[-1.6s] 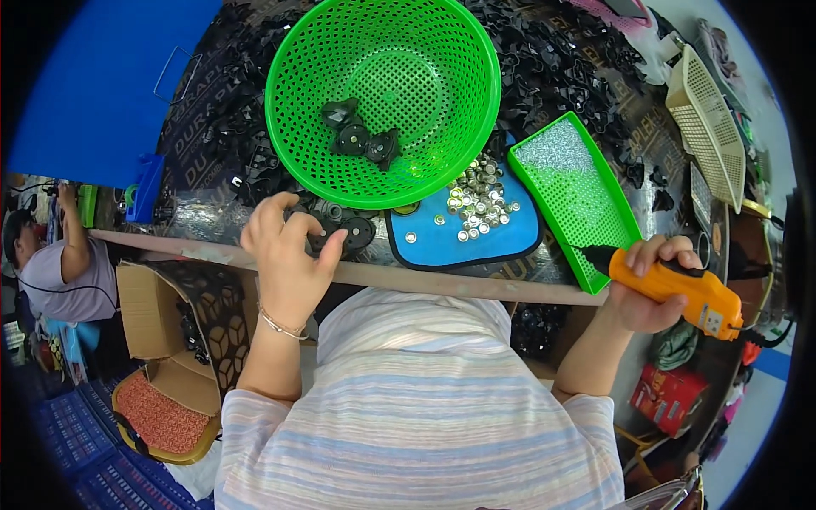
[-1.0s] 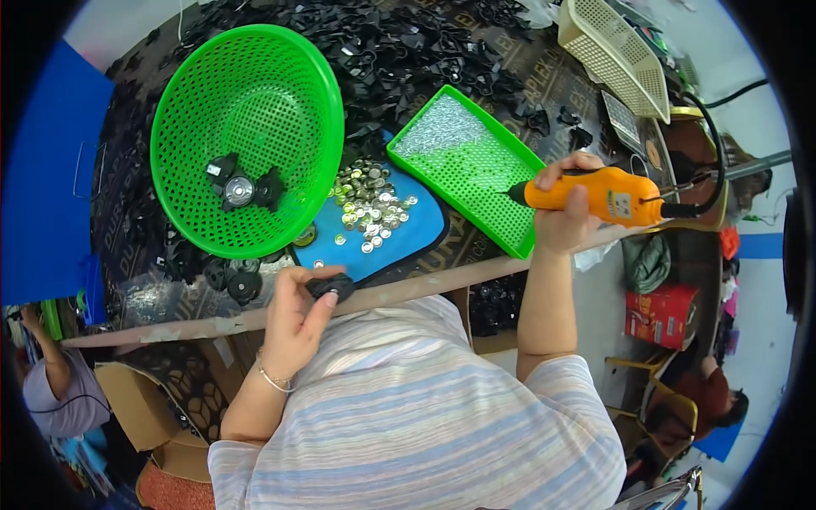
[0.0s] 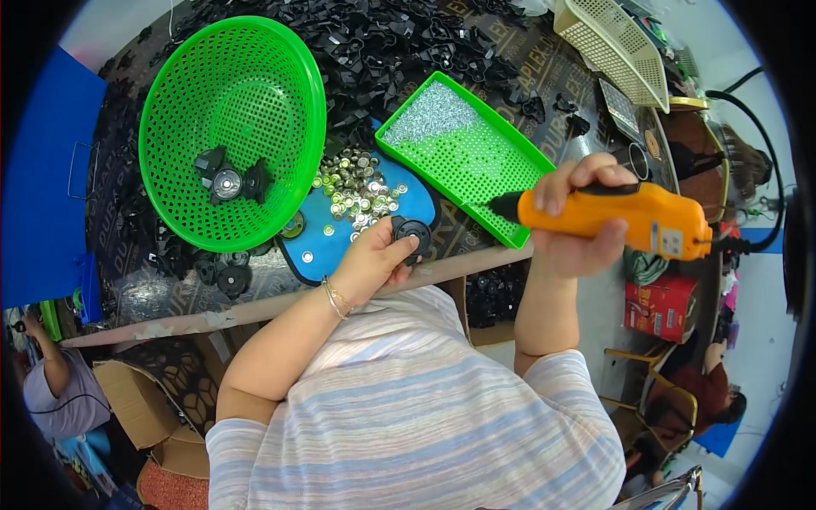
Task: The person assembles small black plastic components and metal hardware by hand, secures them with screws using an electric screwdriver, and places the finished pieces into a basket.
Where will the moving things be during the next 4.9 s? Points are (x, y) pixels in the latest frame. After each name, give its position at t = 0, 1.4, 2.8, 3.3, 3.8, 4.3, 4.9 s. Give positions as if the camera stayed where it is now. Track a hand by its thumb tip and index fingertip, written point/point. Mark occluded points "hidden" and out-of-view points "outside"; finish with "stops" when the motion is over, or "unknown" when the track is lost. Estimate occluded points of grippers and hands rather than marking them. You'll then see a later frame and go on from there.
orange electric screwdriver: (609, 217) (613, 267) (603, 216) (551, 247) (546, 246) (540, 244) (617, 214)
right hand: (627, 238)/(605, 170) (616, 314)/(592, 224) (610, 237)/(589, 165) (524, 279)/(502, 201) (514, 280)/(496, 201) (490, 277)/(482, 207) (625, 238)/(610, 163)

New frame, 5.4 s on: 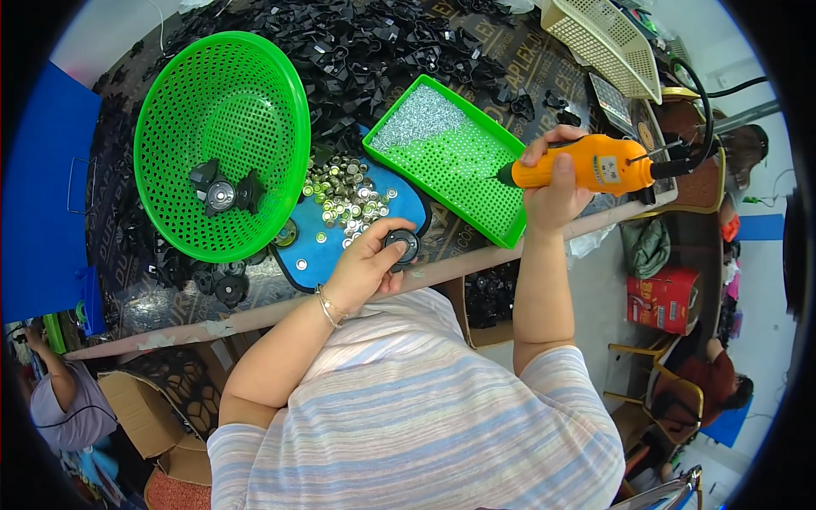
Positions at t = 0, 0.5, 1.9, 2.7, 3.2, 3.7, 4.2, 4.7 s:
orange electric screwdriver: (584, 166) (583, 164) (531, 281) (607, 196) (589, 176) (589, 167) (605, 186) (556, 234)
round black plastic assembly: (400, 246) (403, 244) (409, 243) (229, 197) stops
round black plastic assembly: (231, 289) (231, 289) (231, 289) (229, 291) (342, 287) (404, 247) (403, 237) (404, 237)
left hand: (404, 246)/(413, 230) (406, 250)/(413, 229) (415, 268)/(415, 226) (242, 291)/(216, 278) (340, 284)/(335, 261) (407, 247)/(411, 238) (408, 236)/(407, 236) (408, 233)/(407, 235)
right hand: (559, 155)/(566, 132) (555, 152)/(563, 132) (494, 346)/(469, 267) (621, 207)/(604, 154) (568, 162)/(575, 141) (562, 154)/(569, 133) (602, 183)/(593, 144) (553, 267)/(526, 193)

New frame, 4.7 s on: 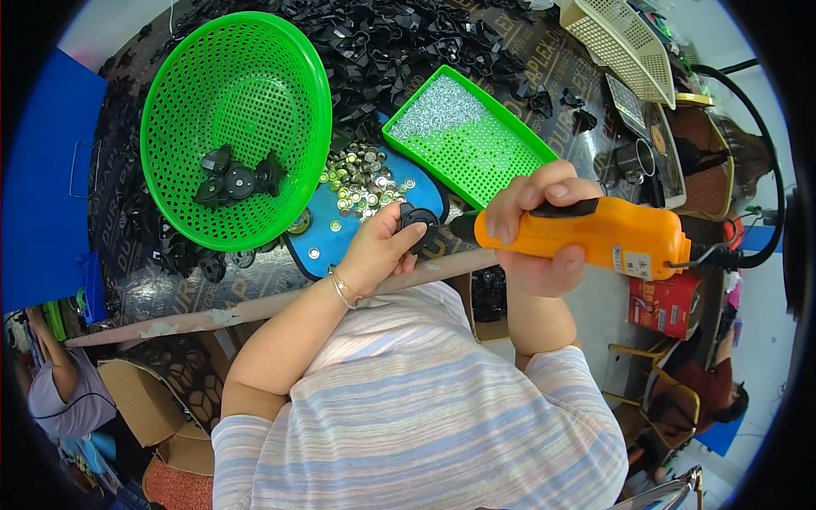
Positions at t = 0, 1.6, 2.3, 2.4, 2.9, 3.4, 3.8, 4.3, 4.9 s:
orange electric screwdriver: (584, 235) (594, 165) (610, 179) (611, 211) (569, 244) (559, 243) (579, 235) (592, 167) (601, 169)
left hand: (424, 225)/(423, 227) (426, 236)/(422, 236) (427, 237)/(424, 235) (427, 237)/(425, 235) (428, 236)/(425, 235) (428, 237)/(422, 238) (433, 241)/(427, 235) (428, 240)/(432, 223) (435, 264)/(431, 220)
right hand: (580, 267)/(555, 191) (570, 151)/(578, 128) (602, 180)/(591, 135) (615, 229)/(596, 162) (549, 278)/(527, 197) (519, 279)/(501, 210) (571, 291)/(534, 225) (568, 160)/(569, 130) (583, 165)/(576, 131)

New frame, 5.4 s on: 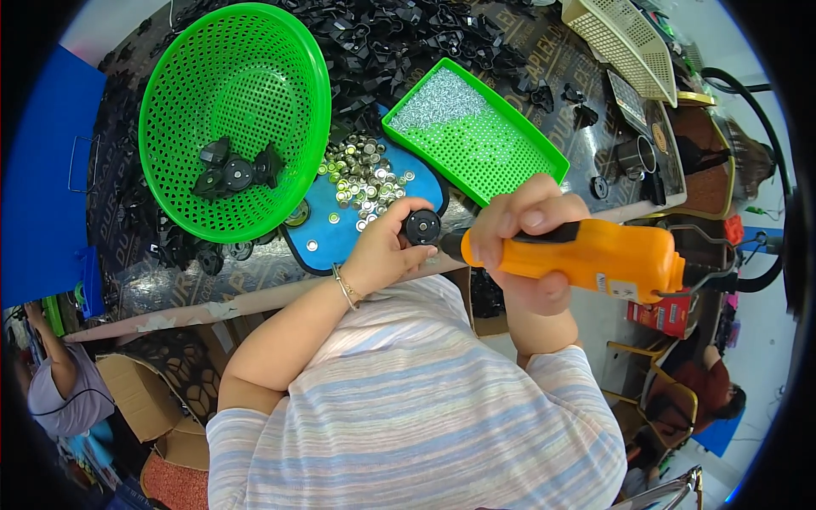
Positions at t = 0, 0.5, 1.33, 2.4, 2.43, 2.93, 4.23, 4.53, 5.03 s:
orange electric screwdriver: (574, 255) (555, 256) (584, 216) (591, 165) (591, 164) (621, 158) stops
round green basket: (235, 122) (235, 122) (235, 121) (185, 107) (182, 109) (126, 99) outside stops
round black plastic assembly: (238, 175) (238, 175) (238, 175) (202, 165) (200, 164) hidden hidden hidden hidden
round black plastic assembly: (422, 227) (422, 225) (209, 161) (160, 163) (158, 166) hidden hidden hidden hidden
left hand: (433, 257)/(432, 214) (431, 254)/(432, 212) (193, 189)/(140, 168) (143, 196)/(135, 185) (144, 196)/(137, 186) (117, 158)/(114, 157) (248, 118)/(227, 106) (301, 236)/(287, 214) (231, 236)/(196, 208)
right hand: (561, 299)/(529, 220) (507, 306)/(490, 234) (610, 222)/(580, 162) (584, 171)/(607, 121) (583, 170)/(608, 123) (540, 236)/(601, 244) (417, 209)/(418, 186) (391, 222)/(391, 206) (397, 220)/(388, 188)

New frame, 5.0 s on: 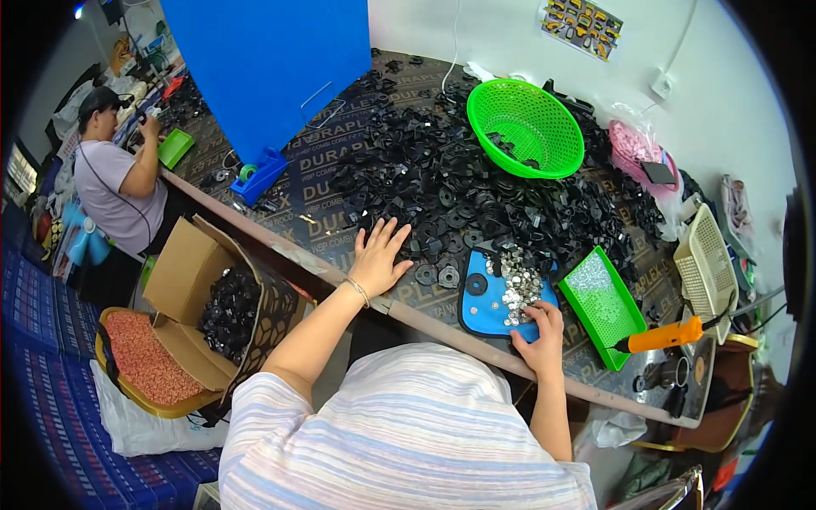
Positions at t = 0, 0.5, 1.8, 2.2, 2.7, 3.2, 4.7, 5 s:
black plastic bracket: hidden hidden hidden (405, 198) (419, 205) (451, 302) (458, 311) (463, 310)
left hand: (408, 264)/(407, 227) (424, 272)/(429, 238) (418, 221)/(399, 175) (411, 205)/(407, 186) (425, 210)/(419, 196) (448, 295)/(453, 291) (452, 315)/(463, 299) (457, 315)/(468, 298)
right hand: (517, 335)/(528, 312) (507, 323)/(514, 306) (451, 223)/(451, 211) (504, 271)/(506, 254) (498, 286)/(496, 278) (495, 299)/(498, 291) (496, 309)/(496, 297) (497, 307)/(498, 297)

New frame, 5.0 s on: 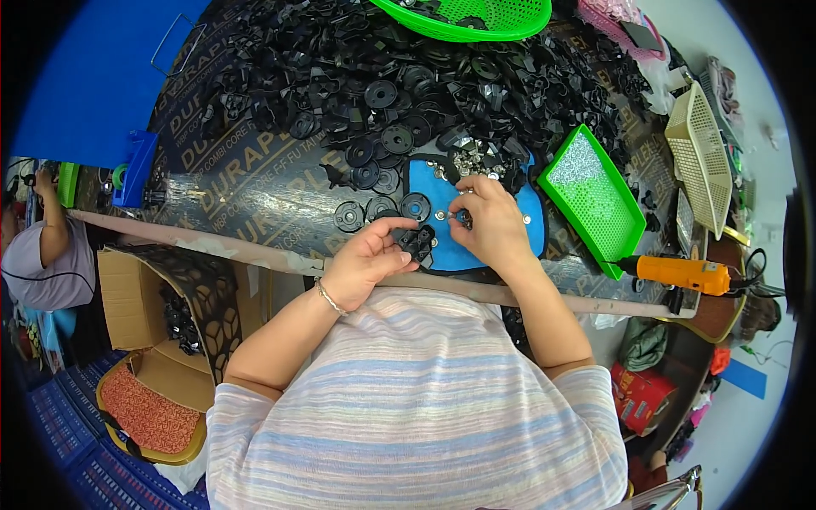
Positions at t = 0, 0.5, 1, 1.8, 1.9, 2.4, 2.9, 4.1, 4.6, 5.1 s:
black plastic bracket: (416, 244) (421, 248) (410, 238) (423, 218) (424, 234) (424, 246) (421, 252) (396, 241) (391, 245) (261, 203)
black plastic disc: (416, 208) (416, 208) (416, 208) (416, 208) (416, 208) (416, 208) (416, 208) (406, 234) (395, 241) (261, 197)
small silver metal cap: (451, 217) (423, 244) hidden hidden hidden hidden hidden hidden hidden hidden
small silver metal cap: hidden hidden hidden (463, 233) (463, 235) (453, 235) (422, 244) hidden hidden hidden
left hand: (409, 254)/(418, 223) (419, 257)/(425, 229) (404, 249)/(408, 220) (409, 233)/(413, 207) (408, 245)/(413, 220) (407, 250)/(411, 231) (410, 253)/(414, 235) (382, 242)/(387, 226) (384, 245)/(385, 228) (257, 199)/(243, 191)
right hand: (460, 221)/(460, 208) (436, 245)/(438, 237) (437, 239)/(436, 225) (471, 236)/(471, 225) (470, 238)/(471, 228) (466, 239)/(465, 229) (437, 251)/(433, 240) (423, 253)/(409, 200) (408, 260)/(393, 222) (428, 247)/(427, 188)

